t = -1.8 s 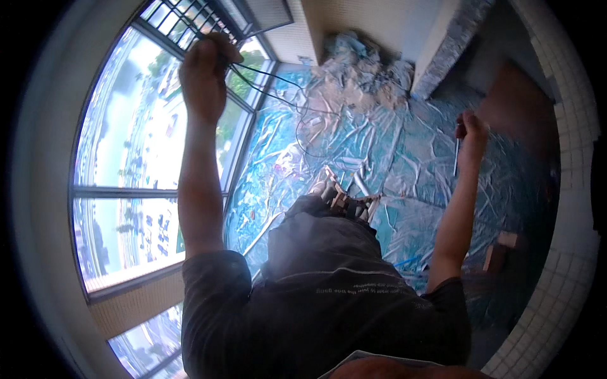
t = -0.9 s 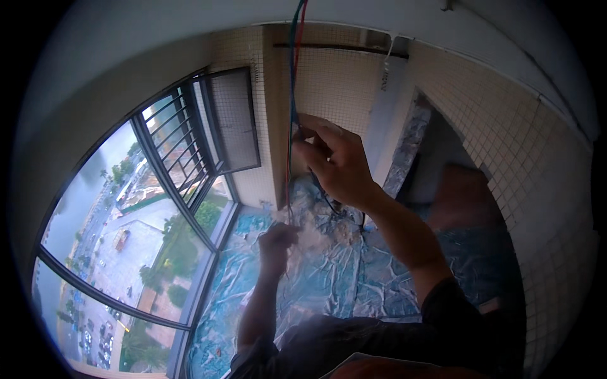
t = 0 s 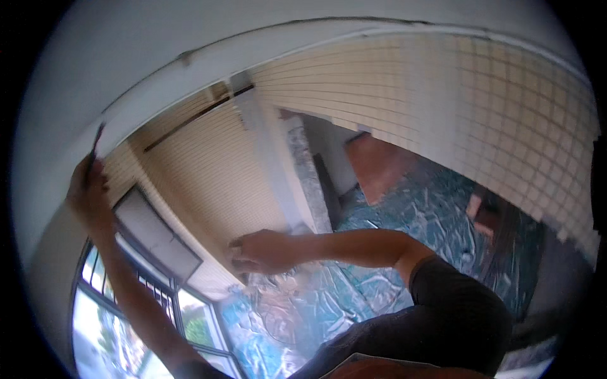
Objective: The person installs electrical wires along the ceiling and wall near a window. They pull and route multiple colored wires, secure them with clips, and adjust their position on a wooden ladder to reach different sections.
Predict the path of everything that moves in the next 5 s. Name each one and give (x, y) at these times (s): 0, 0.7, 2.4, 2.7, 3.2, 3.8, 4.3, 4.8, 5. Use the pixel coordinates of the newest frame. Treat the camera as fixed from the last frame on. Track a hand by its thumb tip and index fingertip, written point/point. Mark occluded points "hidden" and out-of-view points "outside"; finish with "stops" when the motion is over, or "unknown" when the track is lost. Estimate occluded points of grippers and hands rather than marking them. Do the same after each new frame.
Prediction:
green electrical wire: (92, 163) (136, 204) (192, 318) (201, 320) (214, 314) (225, 306) (242, 302) (193, 255) (211, 251)
red electrical wire: (94, 161) (137, 203) (194, 317) (203, 319) (216, 314) (226, 307) (244, 302) (208, 250) (220, 246)
blue electrical wire: (94, 163) (140, 209) (190, 321) (199, 323) (212, 317) (225, 307) (245, 303) (206, 252) (222, 250)
left hand: (93, 165)/(93, 157) (138, 197)/(143, 192) (194, 311)/(201, 318) (204, 314)/(210, 321) (222, 308)/(225, 315) (233, 300)/(237, 303) (260, 308)/(261, 311) (285, 324)/(274, 319) (266, 320)/(251, 306)
right hand: (241, 271)/(232, 260) (339, 283)/(337, 278) (344, 339)/(352, 333) (343, 336)/(351, 334) (344, 339)/(349, 333) (340, 331)/(345, 324) (341, 324)/(350, 319) (342, 319)/(350, 314) (340, 317)/(348, 312)

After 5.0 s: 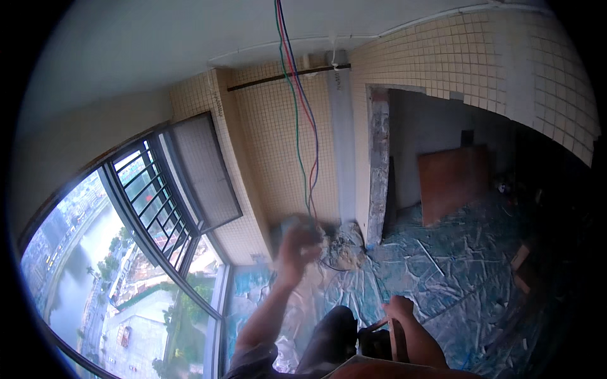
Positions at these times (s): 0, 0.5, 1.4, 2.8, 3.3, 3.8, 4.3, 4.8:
green electrical wire: (298, 128) (286, 118) (302, 122) (243, 246) (212, 261) (202, 266) (200, 266) (217, 82)
red electrical wire: (311, 128) (299, 124) (312, 127) (244, 239) (213, 257) (199, 261) (198, 261) (220, 84)
blue electrical wire: (314, 128) (300, 124) (307, 128) (246, 247) (215, 261) (204, 267) (206, 267) (219, 83)
left hand: (319, 247)/(308, 223) (278, 2)/outside (293, 29)/(300, 27) (250, 266)/(257, 269) (223, 283)/(227, 285) (213, 277)/(216, 283) (220, 287)/(221, 290) (238, 293)/(239, 295)
right hand: (384, 306)/(394, 305) (383, 305)/(392, 304) (387, 301)/(395, 302) (396, 301)/(403, 300) (396, 300)/(403, 299) (396, 300)/(402, 298) (396, 300)/(401, 299) (383, 299)/(390, 299)

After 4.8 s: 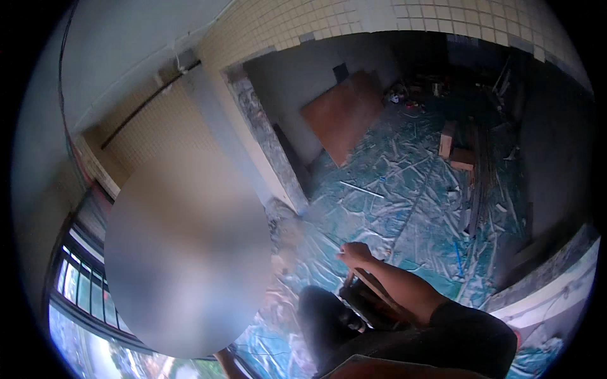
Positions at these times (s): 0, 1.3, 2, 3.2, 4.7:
green electrical wire: (72, 156) (171, 171) (214, 198) (185, 280) outside
red electrical wire: (75, 156) (189, 164) (217, 197) (196, 264) (325, 196)
blue electrical wire: (74, 156) (194, 163) (220, 196) (261, 229) (312, 141)
left hand: (215, 339)/(217, 340) (335, 314)/(335, 309) (305, 309)/(303, 302) (233, 320)/(232, 318) (170, 377)/(161, 371)
right hand: (331, 260)/(337, 255) (288, 287)/(277, 283) (286, 291)/(284, 292) (272, 259)/(260, 243) (306, 152)/(303, 145)

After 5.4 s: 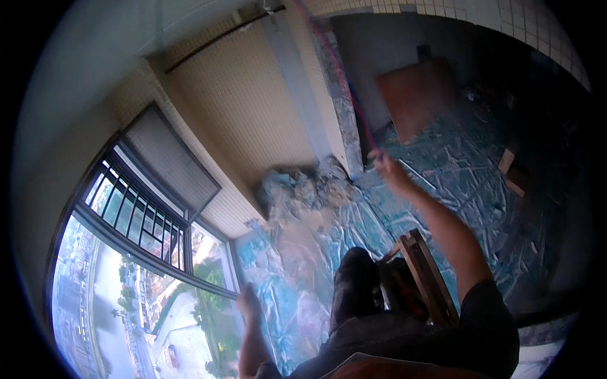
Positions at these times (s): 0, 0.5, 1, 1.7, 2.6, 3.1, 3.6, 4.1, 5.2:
green electrical wire: (198, 207) (203, 71) (212, 83) (239, 81) (240, 83) (226, 81) (218, 86) (265, 135) (316, 283)
red electrical wire: (351, 95) (265, 69) (271, 83) (278, 86) (275, 82) (264, 81) (244, 95) (287, 143) (397, 184)
blue electrical wire: (356, 99) (269, 69) (274, 83) (300, 86) (297, 82) (270, 81) (293, 90) (279, 143) hidden
left hand: (250, 289)/(252, 285) (309, 277)/(311, 268) (317, 220)/(308, 209) (321, 213)/(328, 213) (331, 216)/(339, 224) (337, 224)/(336, 211) (297, 232)/(304, 230) (320, 235)/(332, 236) (237, 241)/(239, 231)
right hand: (378, 163)/(374, 158) (320, 244)/(315, 241) (329, 266)/(328, 260) (343, 268)/(339, 261) (351, 264)/(343, 255) (340, 210)/(331, 191) (308, 133)/(300, 124) (286, 159)/(279, 154) (400, 133)/(392, 136)

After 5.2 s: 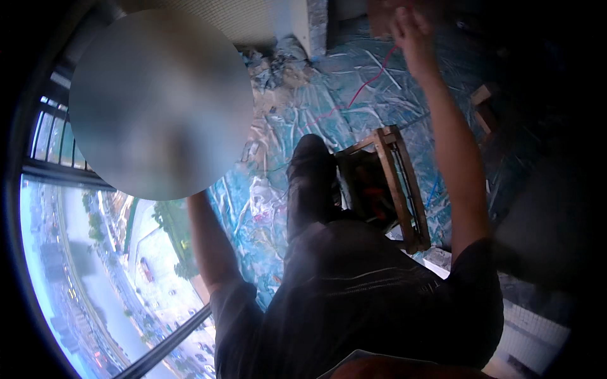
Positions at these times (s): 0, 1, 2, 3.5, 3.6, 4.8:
green electrical wire: (270, 171) outside (145, 2) (162, 91) (162, 91) (192, 131)
red electrical wire: (384, 62) (575, 86) outside (494, 179) (492, 176) (460, 222)
blue electrical wire: hidden outside outside (164, 91) (164, 91) (196, 133)
left hand: (173, 127)/(174, 114) (215, 113)/(221, 109) (197, 147)/(197, 138) (200, 119)/(203, 115) (199, 119)/(204, 115) (234, 148)/(239, 152)

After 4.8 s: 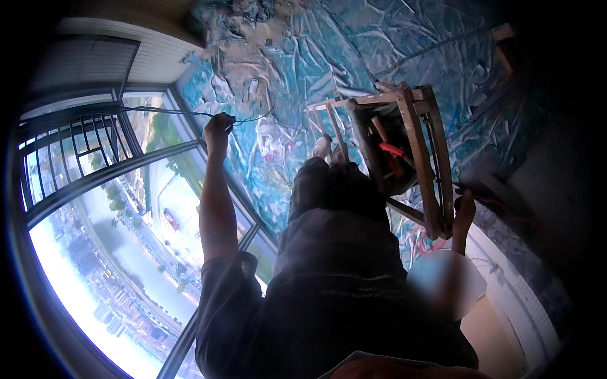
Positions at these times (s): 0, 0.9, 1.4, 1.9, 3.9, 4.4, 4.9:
green electrical wire: (166, 111) (207, 83) (217, 67) (279, 141) (267, 141) (272, 127) hidden
blue electrical wire: (171, 112) (210, 84) (221, 67) (281, 141) (268, 142) (273, 128) hidden
left hand: (222, 115)/(229, 116) (235, 86)/(240, 87) (253, 98)/(259, 99) (278, 154)/(285, 152) (245, 167)/(247, 168) (244, 154)/(244, 155) (231, 142)/(233, 141)
right hand: (467, 193)/(457, 198) (474, 209)/(482, 204) unknown

